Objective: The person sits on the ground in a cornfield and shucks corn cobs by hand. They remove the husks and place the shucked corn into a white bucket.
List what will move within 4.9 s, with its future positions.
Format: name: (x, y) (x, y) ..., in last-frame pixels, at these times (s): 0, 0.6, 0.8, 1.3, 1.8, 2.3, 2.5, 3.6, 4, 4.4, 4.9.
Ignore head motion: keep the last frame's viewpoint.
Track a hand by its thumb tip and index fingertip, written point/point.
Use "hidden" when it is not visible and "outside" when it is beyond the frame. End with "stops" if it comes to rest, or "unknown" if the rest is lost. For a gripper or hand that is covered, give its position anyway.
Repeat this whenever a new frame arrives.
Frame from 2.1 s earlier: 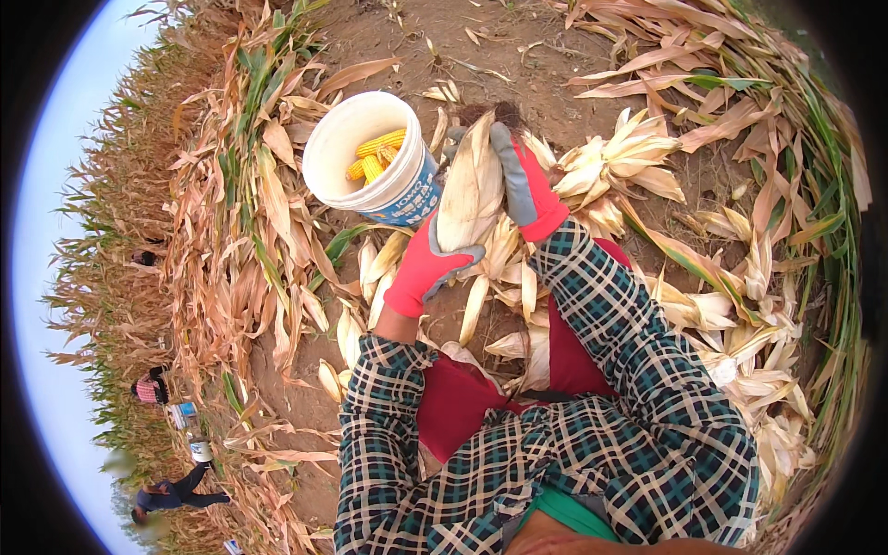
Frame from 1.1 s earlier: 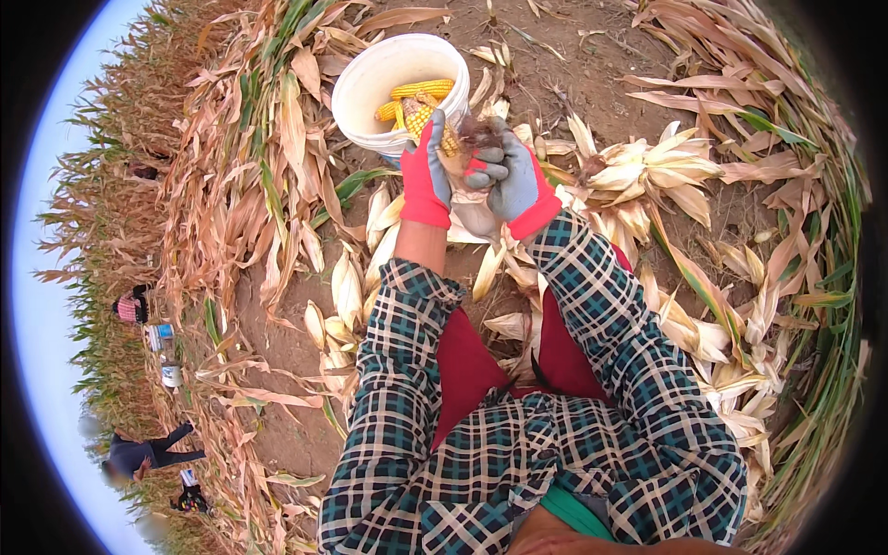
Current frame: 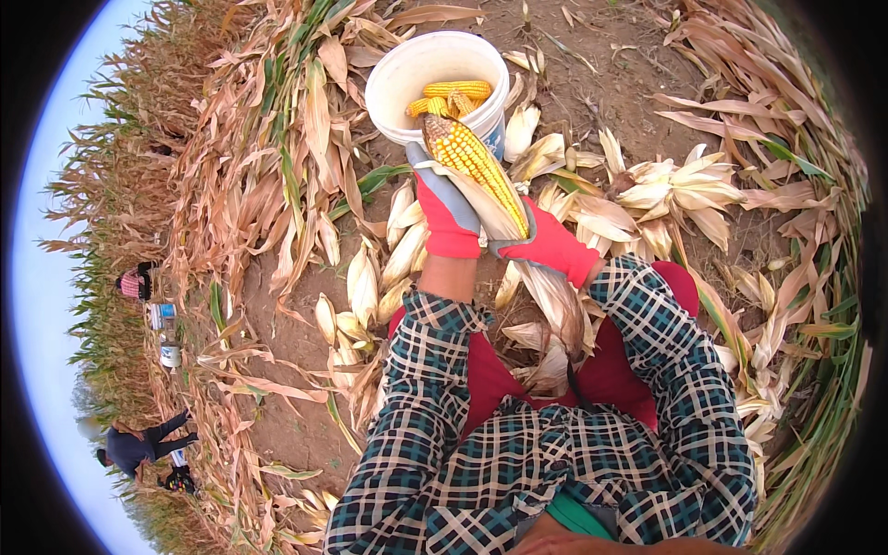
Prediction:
corn cob with tan husk: (476, 173) (476, 187) (481, 196) (484, 208) (483, 207) (507, 182) (536, 183) (581, 178) (582, 190) (542, 145) (553, 154)
left hand: (413, 147)/(440, 123) (412, 146)/(444, 133) (404, 150)/(442, 133) (414, 152)/(472, 158) (392, 157)/(427, 152) (406, 144)/(444, 167) (450, 141)/(479, 180) (579, 235)/(549, 200) (583, 282)/(588, 266) (560, 245)/(562, 232) (556, 248)/(556, 225)
right hand: (497, 250)/(501, 197) (496, 255)/(507, 205) (504, 259)/(510, 207) (514, 289)/(495, 233) (496, 273)/(496, 221) (509, 188)/(506, 159) (539, 165)/(534, 149) (604, 136)/(614, 126) (624, 131)/(589, 133) (629, 149)/(600, 151) (644, 163)/(598, 110)

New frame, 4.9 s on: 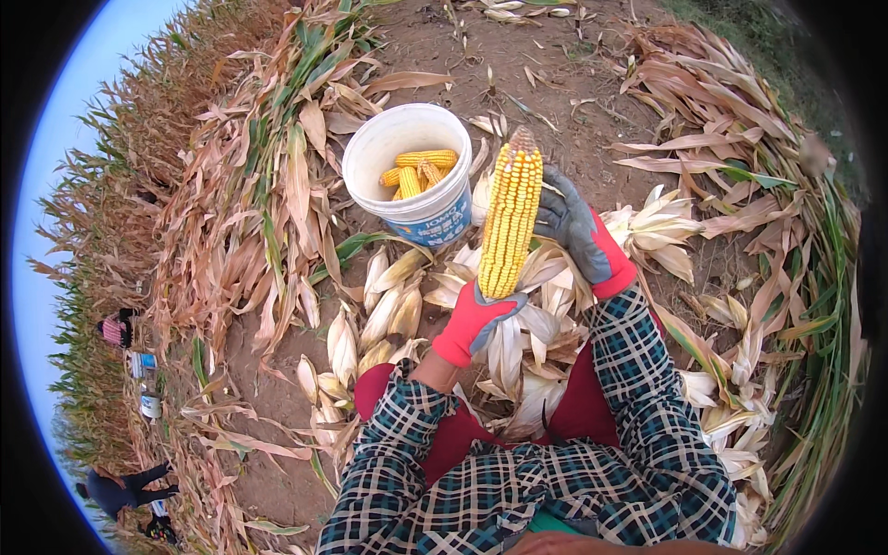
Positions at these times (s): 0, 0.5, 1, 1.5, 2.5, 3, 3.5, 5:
corn cob with tan husk: (511, 215) (519, 283) (620, 204) (598, 201) (513, 292) (535, 315) (407, 168) (407, 168)
left hand: (517, 300)/(516, 279) (551, 340)/(548, 310) (522, 306)/(515, 283) (535, 264)/(559, 270) (518, 329)/(508, 267) (550, 322)/(551, 301) (387, 184)/(422, 175) (336, 309)/(381, 297)
right hand: (586, 214)/(547, 172) (498, 299)/(492, 252) (659, 177)/(650, 175) (604, 195)/(619, 180) (543, 246)/(521, 252) (603, 205)/(610, 250) (712, 216)/(683, 186) (479, 204)/(503, 208)

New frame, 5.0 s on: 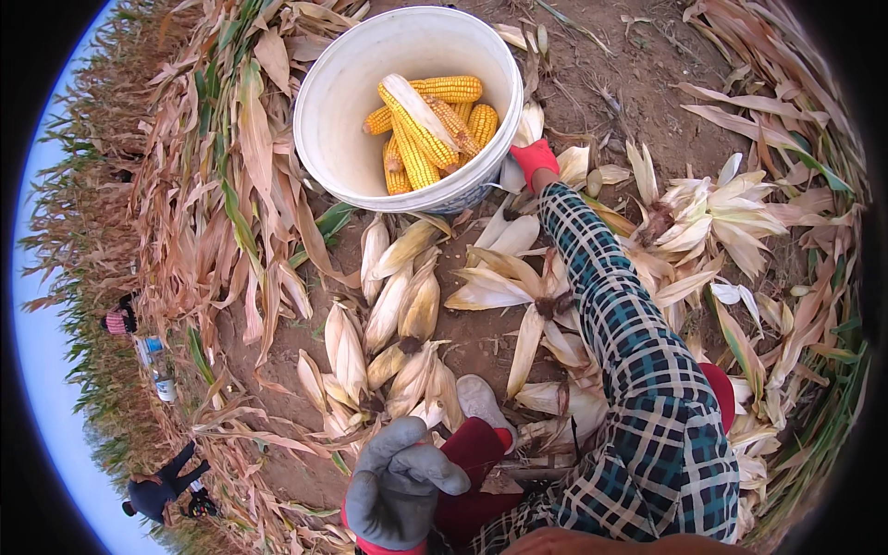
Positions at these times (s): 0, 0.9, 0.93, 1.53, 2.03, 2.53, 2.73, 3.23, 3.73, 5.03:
corn cob with pale husk: (527, 129) (658, 412) (662, 413) (680, 354) (704, 333) (613, 303) (522, 334) (465, 310) (577, 279) (651, 423)
left hand: (340, 478)/(404, 422) (623, 403)/(617, 296) (628, 397)/(617, 296) (619, 362)/(629, 302) (637, 329)/(663, 286) (657, 318)/(607, 223) (493, 244)/(521, 213) (440, 211)/(459, 187) (586, 248)/(519, 197) (577, 349)/(605, 319)
right hand: (509, 146)/(539, 150) (687, 400)/(694, 265) (712, 394)/(710, 264) (726, 279)/(704, 269) (732, 256)/(721, 245) (662, 244)/(657, 215) (663, 284)/(616, 281) (586, 417)/(591, 404) (582, 320)/(630, 228) (679, 401)/(669, 326)

